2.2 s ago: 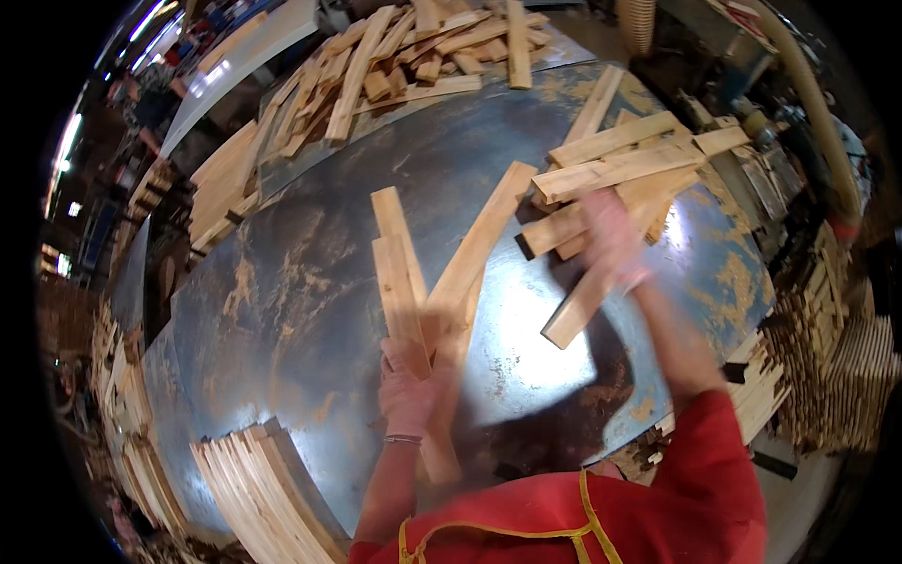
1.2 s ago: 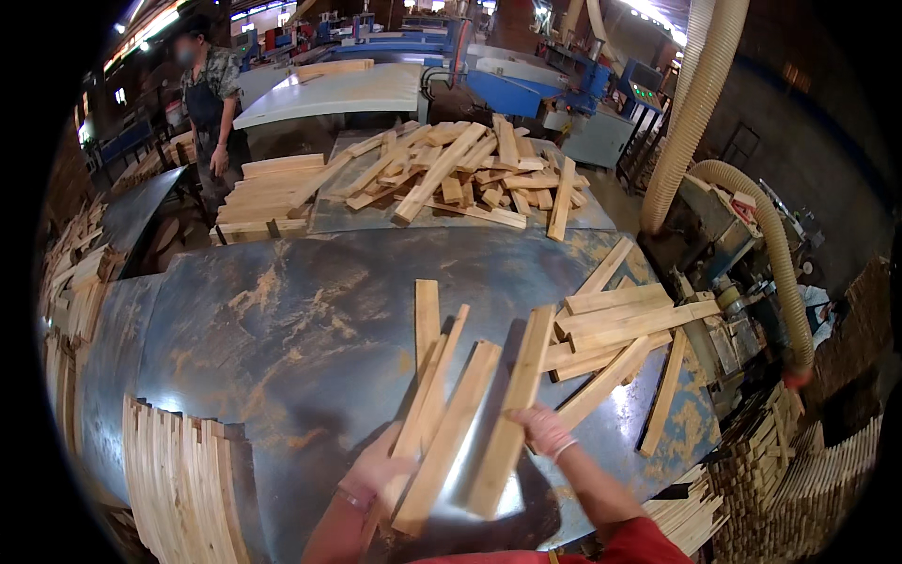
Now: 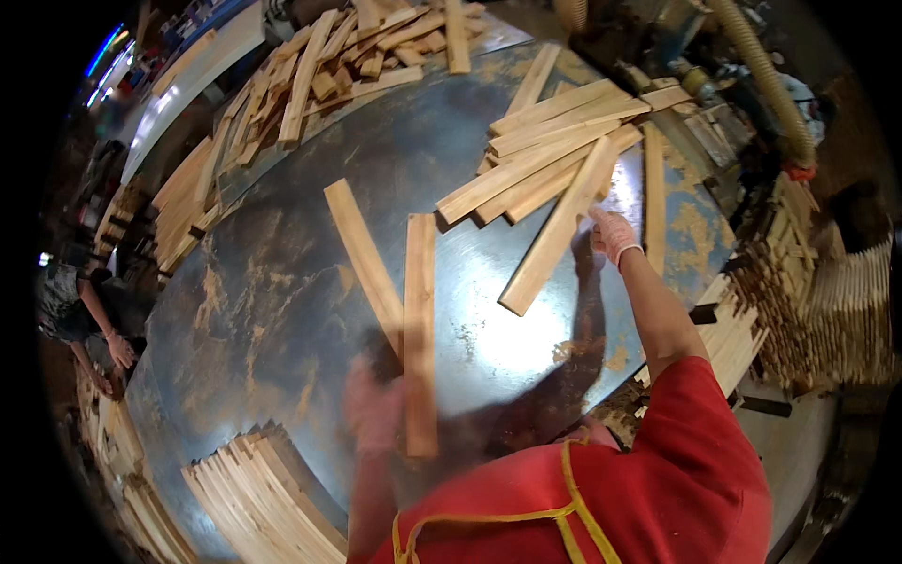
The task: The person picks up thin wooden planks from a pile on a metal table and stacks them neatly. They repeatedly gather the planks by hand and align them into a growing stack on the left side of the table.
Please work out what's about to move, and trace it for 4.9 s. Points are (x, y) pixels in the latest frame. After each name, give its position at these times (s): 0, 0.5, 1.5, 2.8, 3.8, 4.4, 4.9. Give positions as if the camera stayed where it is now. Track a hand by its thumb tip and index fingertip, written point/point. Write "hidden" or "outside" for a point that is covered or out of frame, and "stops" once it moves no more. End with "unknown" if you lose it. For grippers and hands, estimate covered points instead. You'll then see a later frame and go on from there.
light wooden plank: (365, 268) (375, 264) (327, 196) stops
light wooden plank: (420, 336) (394, 244) (334, 465) hidden hidden hidden hidden
light wooden plank: (560, 226) (558, 245) (320, 496) hidden hidden hidden hidden
light wooden plank: hidden hidden hidden (535, 285) (304, 460) (309, 506) (309, 506)
light wooden plank: hidden hidden hidden (478, 168) (436, 252) stops
light wooden plank: hidden hidden hidden hidden (489, 309) (489, 309) (473, 323)
left hand: (398, 388)/(358, 363) (412, 310)/(371, 277) (368, 497)/(349, 484) (493, 392)/(477, 351) (396, 483)/(364, 473) (467, 434)/(429, 410) (465, 364)/(429, 337)
right hand: (590, 213)/(594, 219) (545, 274)/(542, 262) (414, 427)/(402, 405) (548, 156)/(540, 113) (423, 450)/(414, 437) (460, 115)/(470, 117) (464, 323)/(458, 308)

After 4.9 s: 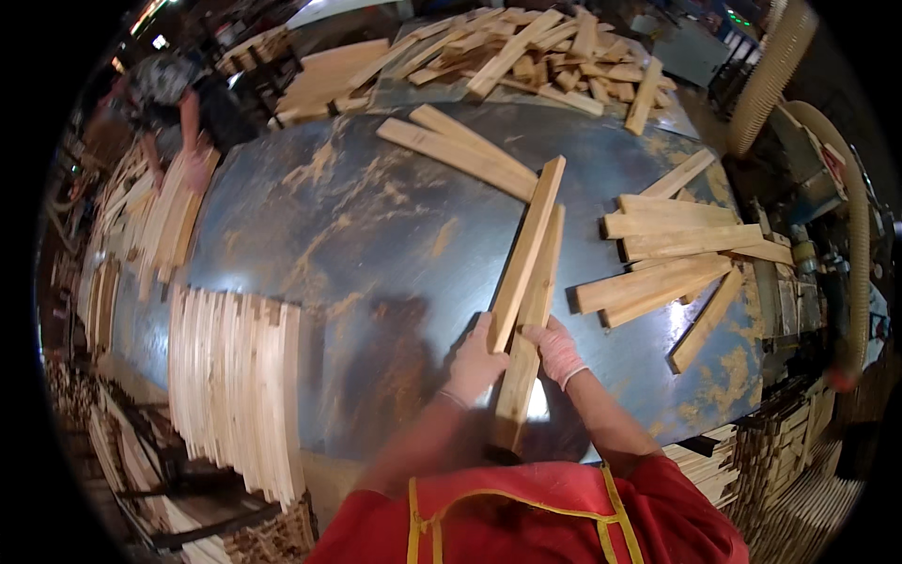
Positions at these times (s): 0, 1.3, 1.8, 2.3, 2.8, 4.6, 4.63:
light wooden plank: (527, 254) (293, 387) hidden hidden hidden hidden hidden
light wooden plank: (530, 331) (308, 387) hidden hidden hidden hidden hidden
light wooden plank: (648, 282) (507, 304) (442, 327) (253, 437) hidden hidden hidden
light wooden plank: (667, 293) (667, 293) (602, 291) (336, 395) hidden hidden hidden
bundle of wooden planks: hidden hidden hidden hidden (325, 396) (294, 404) (295, 400)
left hand: (502, 362)/(485, 322) (429, 392)/(412, 346) (451, 387)/(445, 361) (301, 451)/(276, 442) (322, 486)/(326, 484) (216, 412)/(194, 397) (218, 411)/(196, 397)
right hand: (522, 328)/(522, 313) (519, 300)/(504, 268) (633, 302)/(616, 269) (397, 295)/(408, 306) (335, 348)/(346, 330) (306, 435)/(319, 410) (306, 435)/(319, 411)

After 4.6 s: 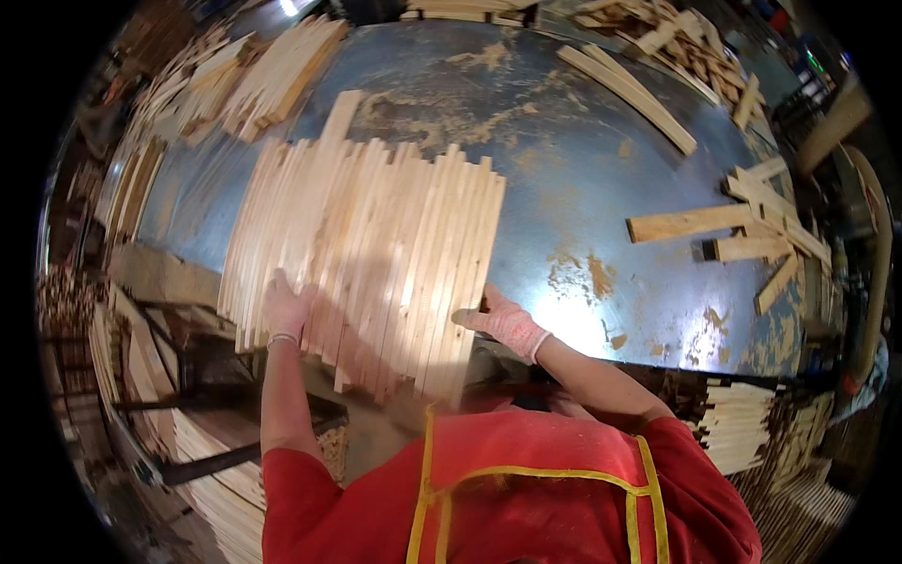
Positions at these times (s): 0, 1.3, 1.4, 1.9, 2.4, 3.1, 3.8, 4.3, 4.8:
light wooden plank: (693, 221) (691, 471) (674, 471) (713, 472) hidden hidden hidden hidden hidden
light wooden plank: hidden (679, 186) (694, 193) (712, 268) (507, 264) (544, 248) (544, 248) hidden hidden
light wooden plank: hidden hidden hidden (754, 264) (754, 264) (721, 252) (556, 243) (487, 294) hidden
light wooden plank: hidden hidden hidden hidden hidden (766, 229) (688, 205) (588, 234) (491, 276)
light wooden plank: hidden hidden hidden hidden hidden (772, 210) (772, 210) (772, 210) (719, 196)
left hand: (304, 287)/(274, 268) (632, 214)/(619, 183) (639, 215)/(627, 184) (666, 294)/(656, 297) (464, 353)/(452, 320) (648, 297)/(650, 249) (519, 334)/(510, 298) (577, 314)/(564, 290) (478, 322)/(474, 287)
right hand: (463, 311)/(468, 290) (694, 471)/(689, 474) (696, 465)/(688, 465) (720, 482)/(714, 474) (720, 342)/(714, 336) (689, 282)/(683, 275) (722, 247)/(718, 228) (573, 306)/(564, 290) (722, 217)/(729, 190)

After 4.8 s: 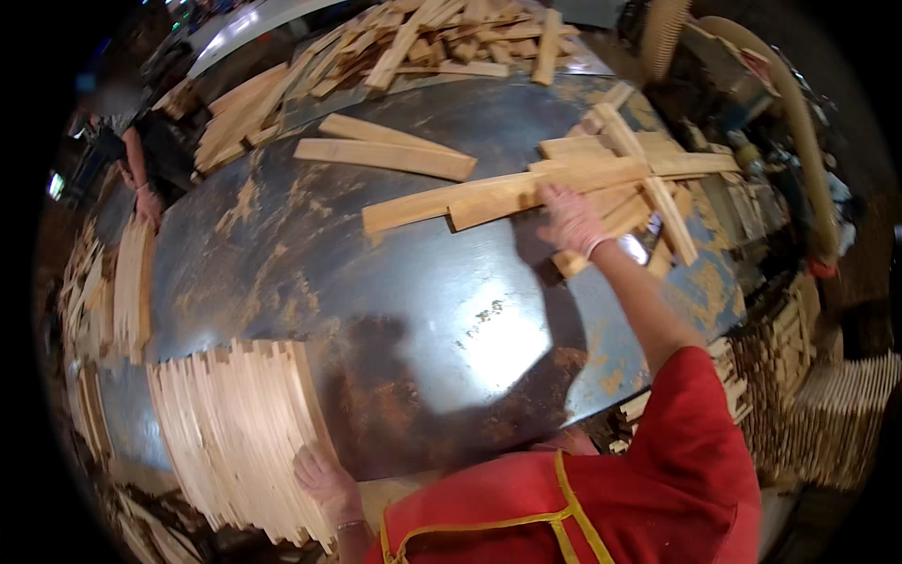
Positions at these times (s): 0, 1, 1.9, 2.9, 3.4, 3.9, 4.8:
light wooden plank: (437, 203) (362, 381) (329, 416) hidden hidden hidden hidden
light wooden plank: (543, 190) (366, 378) (342, 413) hidden hidden hidden hidden
light wooden plank: hidden (584, 246) (521, 254) (369, 387) (328, 409) hidden hidden
light wooden plank: hidden hidden (616, 173) (382, 377) (341, 406) hidden hidden
light wooden plank: hidden hidden hidden (634, 173) (552, 180) (424, 316) (304, 363)
light wooden plank: hidden hidden hidden hidden hidden (591, 162) (395, 332)
left hand: (333, 462)/(308, 442) (421, 466)/(385, 436) (495, 382)/(464, 334) (405, 457)/(385, 440) (379, 470)/(343, 445) (444, 398)/(418, 358) (352, 392)/(345, 378)
right hand: (541, 228)/(538, 188) (377, 426)/(389, 389) (519, 291)/(523, 264) (379, 377)/(394, 359) (507, 228)/(491, 192) (572, 172)/(582, 151) (401, 396)/(399, 341)

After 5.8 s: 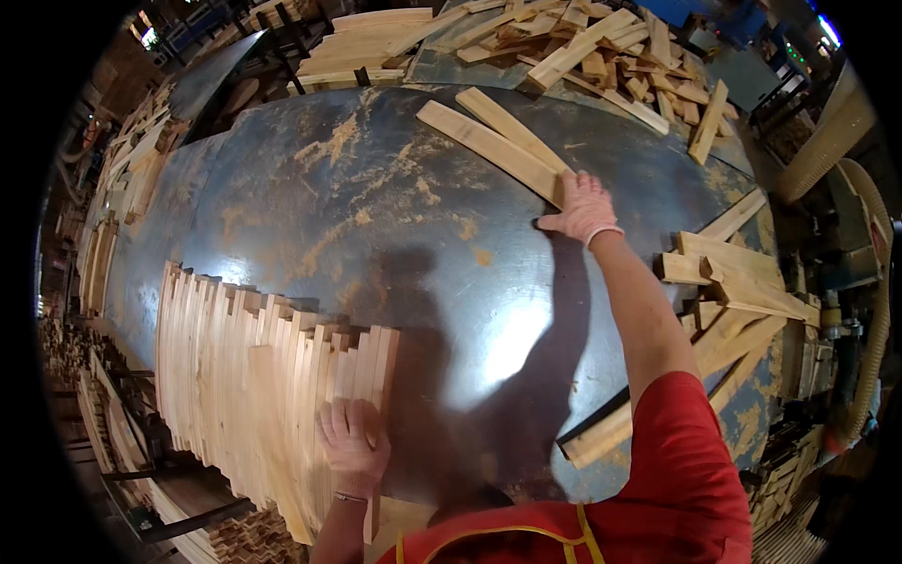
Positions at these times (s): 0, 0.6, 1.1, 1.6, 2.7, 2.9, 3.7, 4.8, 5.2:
light wooden plank: (493, 149) (472, 341) (366, 413) hidden hidden hidden hidden hidden hidden
light wooden plank: (513, 131) (484, 333) (384, 409) hidden hidden hidden hidden hidden hidden
light wooden plank: (620, 420) (620, 420) (685, 419) (596, 430) (444, 465) (404, 478) hidden hidden hidden
light wooden plank: hidden (720, 320) (720, 320) (720, 320) (464, 455) (426, 450) (429, 411) hidden hidden
light wooden plank: hidden hidden hidden hidden (704, 371) (704, 371) (638, 411) (434, 447) (430, 463)
light wooden plank: hidden hidden hidden hidden (748, 364) (748, 364) (750, 362) (451, 447) (374, 425)
left hand: (378, 431)/(356, 401) (382, 420)/(358, 388) (407, 437)/(391, 403) (533, 452)/(535, 408) (436, 492)/(410, 464) (417, 483)/(388, 452) (545, 473)/(543, 421) (456, 526)/(427, 500) (388, 509)/(383, 486)
right hand: (549, 222)/(566, 175) (463, 445)/(489, 389) (571, 442)/(558, 418) (705, 297)/(710, 258) (436, 470)/(458, 438) (430, 484)/(431, 448) (725, 361)/(738, 352) (435, 478)/(454, 439) (518, 391)/(523, 355)

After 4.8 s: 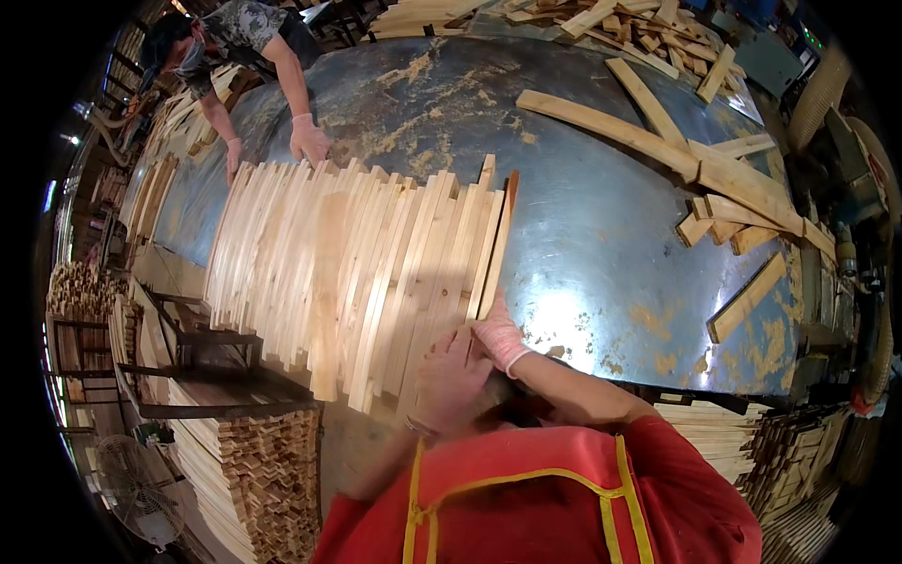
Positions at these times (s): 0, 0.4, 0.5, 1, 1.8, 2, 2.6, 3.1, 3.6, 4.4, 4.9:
light wooden plank: (479, 275) (474, 294) (474, 294) (474, 294) hidden hidden hidden hidden hidden hidden hidden
light wooden plank: (496, 261) (429, 248) (383, 254) (337, 263) (333, 279) stops
light wooden plank: (606, 130) (606, 130) (553, 114) (554, 181) (495, 272) (495, 272) (495, 272) hidden hidden hidden hidden
light wooden plank: (754, 195) (754, 195) (754, 195) (754, 195) (688, 194) (675, 186) (681, 235) (487, 278) hidden hidden hidden
light wooden plank: (648, 106) (648, 106) (648, 106) (648, 106) (648, 106) (640, 118) (633, 119) stops
light wooden plank: hidden hidden hidden hidden hidden hidden (725, 182) (653, 266) (513, 292) hidden hidden
bundle of wooden planks: hidden hidden hidden hidden hidden hidden hidden (458, 291) (469, 307) (546, 206) (511, 298)
left hand: (491, 361)/(467, 327) (425, 343)/(424, 328) (379, 334)/(371, 312) (357, 349)/(317, 331) (411, 323)/(375, 285) (544, 316)/(541, 257) (586, 325)/(584, 299) (474, 387)/(456, 367) (413, 394)/(423, 391) (542, 216)/(476, 192) (457, 305)/(449, 262)
right hand: (475, 322)/(496, 289) (555, 220)/(559, 194) (592, 170)/(598, 144) (575, 250)/(582, 221) (656, 215)/(645, 172) (655, 237)/(637, 195) (716, 176)/(736, 162) (648, 239)/(657, 209) (526, 267)/(536, 244) (572, 202)/(580, 182) (580, 265)/(554, 258)

